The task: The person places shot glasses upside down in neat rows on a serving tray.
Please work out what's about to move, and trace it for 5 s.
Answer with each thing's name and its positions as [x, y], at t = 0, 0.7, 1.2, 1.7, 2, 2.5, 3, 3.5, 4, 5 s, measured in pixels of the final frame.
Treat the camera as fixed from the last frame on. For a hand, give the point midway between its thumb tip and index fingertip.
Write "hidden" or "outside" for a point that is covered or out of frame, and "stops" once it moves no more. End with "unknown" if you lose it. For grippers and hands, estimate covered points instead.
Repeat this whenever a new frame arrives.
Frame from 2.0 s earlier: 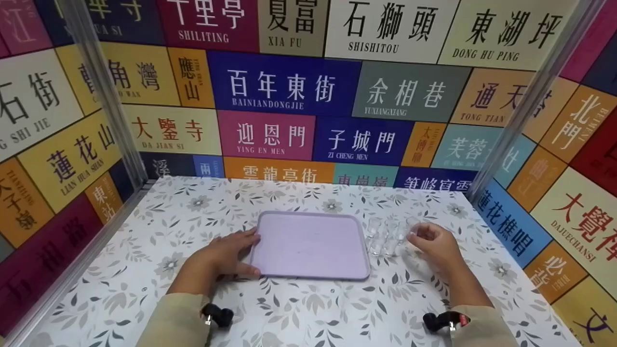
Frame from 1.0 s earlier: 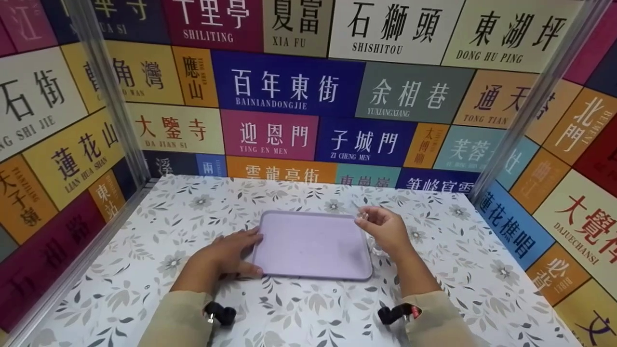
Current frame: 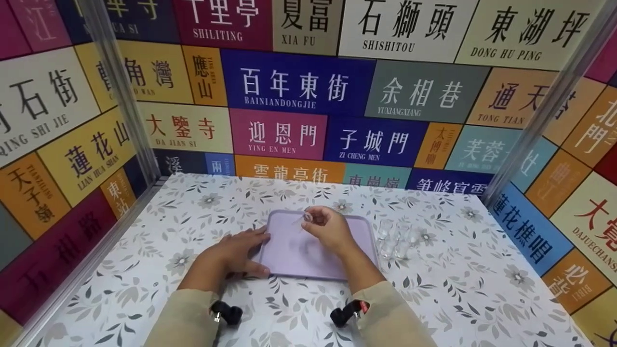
clear shot glass: [308, 218] [277, 238] stops
right hand: [310, 213] [282, 226] [282, 229] [307, 224] [320, 217] [340, 209] [367, 203] [388, 197] [409, 201] [419, 218]

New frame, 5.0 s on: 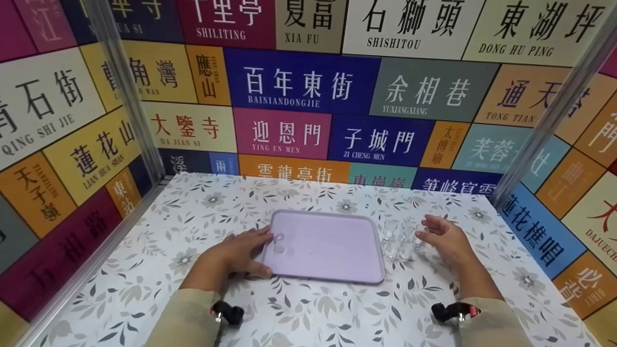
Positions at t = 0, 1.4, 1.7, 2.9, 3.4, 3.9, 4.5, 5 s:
clear shot glass: [417, 237] [423, 230] [422, 221] [345, 206] [321, 210] [301, 220] [295, 235] [295, 235]
right hand: [425, 219] [428, 222] [424, 213] [354, 201] [323, 205] [305, 212] [299, 225] [299, 223]

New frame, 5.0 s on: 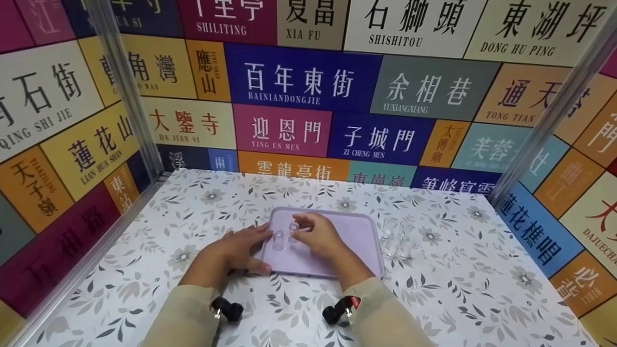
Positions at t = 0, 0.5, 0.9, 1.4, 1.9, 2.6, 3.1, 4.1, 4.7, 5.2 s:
clear shot glass: [404, 248] [404, 248] [404, 248] [404, 248] [404, 248] [404, 248] [404, 248] [404, 248] [411, 241] [407, 218]
right hand: [298, 221] [310, 215] [330, 214] [362, 209] [391, 211] [417, 220] [418, 233] [408, 245] [414, 236] [411, 217]

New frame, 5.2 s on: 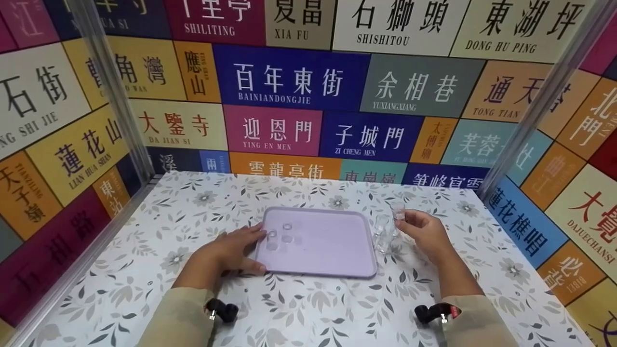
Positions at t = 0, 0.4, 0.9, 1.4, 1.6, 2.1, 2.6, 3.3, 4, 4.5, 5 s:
clear shot glass: [398, 214] [385, 212] [361, 208] [337, 206] [331, 209] [309, 214] [304, 233] [303, 241] stops
right hand: [402, 213] [387, 207] [361, 204] [342, 202] [334, 204] [312, 208] [306, 224] [305, 232] [319, 215] [346, 201] [379, 197]

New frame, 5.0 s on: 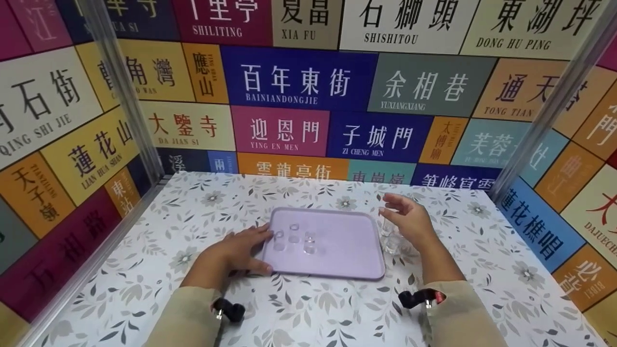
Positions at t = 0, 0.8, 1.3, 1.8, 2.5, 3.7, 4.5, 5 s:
clear shot glass: [404, 229] [404, 229] [404, 229] [403, 229] [404, 229] [397, 209] [362, 201] [341, 204]
right hand: [387, 198] [408, 201] [411, 211] [405, 223] [408, 225] [400, 201] [366, 195] [345, 198]

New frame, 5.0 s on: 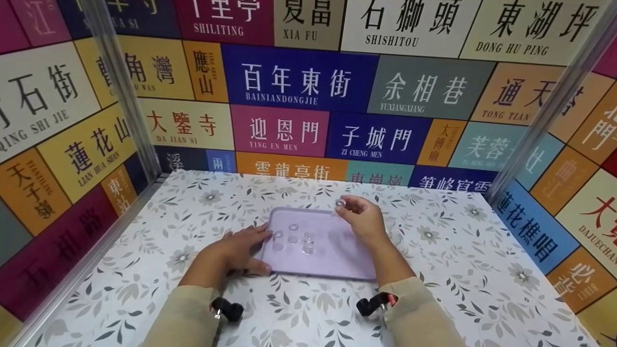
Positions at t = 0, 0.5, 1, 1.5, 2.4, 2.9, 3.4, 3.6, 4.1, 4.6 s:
clear shot glass: [340, 204] [327, 217] [323, 230] stops
right hand: [344, 198] [331, 209] [327, 220] [331, 217] [371, 213] [394, 216] [395, 224] [395, 230] [392, 243] [394, 243]

